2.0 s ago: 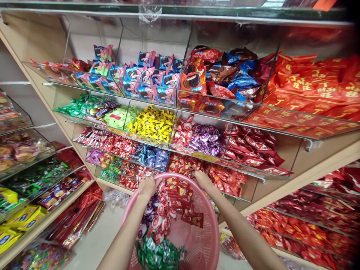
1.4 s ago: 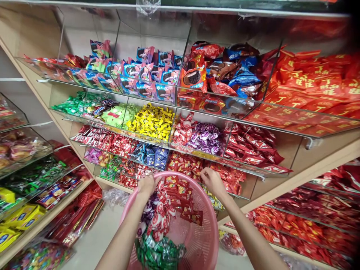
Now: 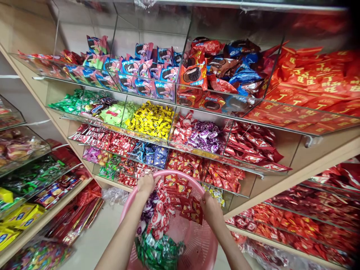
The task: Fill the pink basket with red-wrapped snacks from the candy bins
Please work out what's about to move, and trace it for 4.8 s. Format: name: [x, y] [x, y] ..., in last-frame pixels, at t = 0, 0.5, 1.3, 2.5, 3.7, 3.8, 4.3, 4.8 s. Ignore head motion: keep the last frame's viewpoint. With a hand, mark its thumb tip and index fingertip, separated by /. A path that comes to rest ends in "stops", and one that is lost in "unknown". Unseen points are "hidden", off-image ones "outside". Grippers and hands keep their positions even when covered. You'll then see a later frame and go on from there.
red snack packet: hidden hidden [195, 168] [196, 203] [202, 204] stops
left hand: [161, 176]/[151, 176] [162, 175]/[151, 176] [161, 175]/[151, 176] [160, 175]/[151, 176] [159, 174]/[150, 176] [159, 174]/[151, 176] [154, 177]/[145, 182] [153, 182]/[146, 188]
right hand: [203, 199]/[203, 198] [202, 177]/[202, 177] [198, 171]/[197, 171] [200, 195]/[203, 203] [207, 222]/[214, 210] [205, 233]/[210, 220] [209, 230]/[207, 219] [216, 223]/[210, 209]

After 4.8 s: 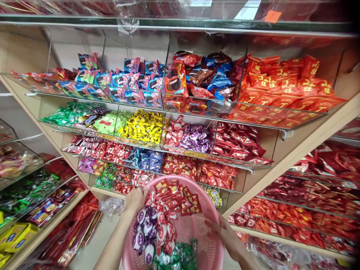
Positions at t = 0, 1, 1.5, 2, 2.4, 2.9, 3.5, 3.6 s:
red snack packet: hidden hidden [190, 170] [186, 190] stops
right hand: [210, 220]/[205, 208] [185, 174]/[185, 168] [187, 173]/[189, 170] [188, 193]/[188, 188] [188, 190]/[188, 187] [192, 195]/[184, 187] [191, 201]/[185, 198] [192, 202]/[185, 197]

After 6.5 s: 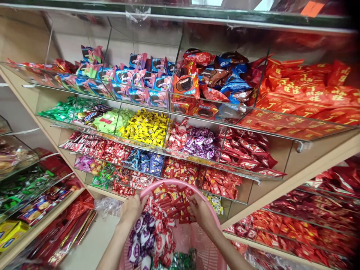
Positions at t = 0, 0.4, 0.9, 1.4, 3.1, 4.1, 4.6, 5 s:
red snack packet: hidden hidden hidden hidden [174, 224] [179, 236] [186, 236] [184, 233]
right hand: [192, 202]/[189, 202] [192, 200]/[191, 202] [190, 178]/[191, 176] unknown

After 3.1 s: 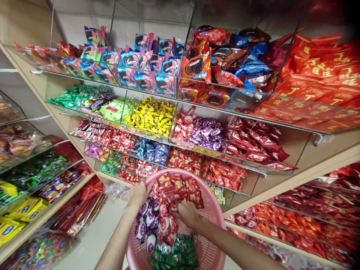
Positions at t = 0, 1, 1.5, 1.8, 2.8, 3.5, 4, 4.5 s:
red snack packet: [177, 209] [182, 219] [189, 220] [186, 218] [181, 215] [177, 207] stops
right hand: [176, 212]/[178, 209] [168, 205]/[172, 197] [179, 209]/[182, 203] [192, 226]/[188, 216] [189, 225]/[185, 217] [182, 209]/[178, 202] [189, 177]/[189, 178] [197, 166]/[194, 159]

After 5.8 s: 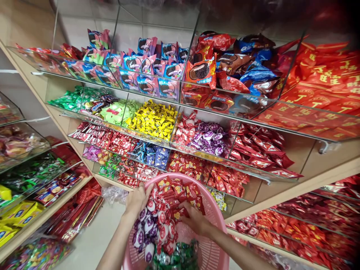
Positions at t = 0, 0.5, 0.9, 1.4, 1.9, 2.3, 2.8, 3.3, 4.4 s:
red snack packet: [185, 209] [183, 223] [184, 225] [182, 214] [182, 217] [182, 217] [182, 217] [182, 217] hidden
red snack packet: hidden hidden hidden hidden hidden hidden hidden [191, 163] [182, 202]
right hand: [184, 217]/[180, 209] [184, 213]/[184, 204] [185, 224]/[189, 219] [193, 227]/[187, 227] [190, 191]/[194, 194] [188, 167]/[191, 172] [184, 165]/[189, 169] [190, 164]/[191, 166] [182, 206]/[183, 202]

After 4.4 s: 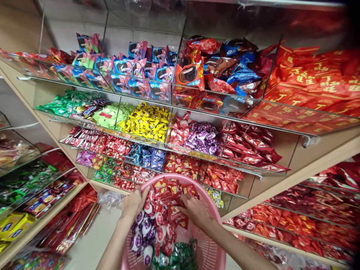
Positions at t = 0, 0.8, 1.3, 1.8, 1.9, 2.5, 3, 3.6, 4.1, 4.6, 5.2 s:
pink plastic basket: [173, 232] [174, 229] [173, 232] [172, 233] [173, 232] [175, 227] [174, 229] [173, 232] [174, 232] [175, 230] [174, 221]
red snack packet: hidden hidden [196, 168] [179, 208] [176, 208] [173, 206] [173, 206] [173, 206] hidden hidden hidden
red snack packet: hidden hidden hidden hidden hidden hidden [185, 166] [183, 182] [167, 200] [172, 202] hidden
red snack packet: hidden hidden hidden hidden hidden hidden hidden hidden hidden [181, 164] [187, 167]
right hand: [180, 207]/[181, 203] [187, 168]/[188, 173] [194, 165]/[194, 171] [181, 204]/[184, 209] [179, 205]/[183, 211] [188, 170]/[184, 163] [188, 171]/[183, 162] [188, 187]/[180, 176] [172, 207]/[170, 208] [180, 163]/[184, 168] [188, 168]/[190, 173]

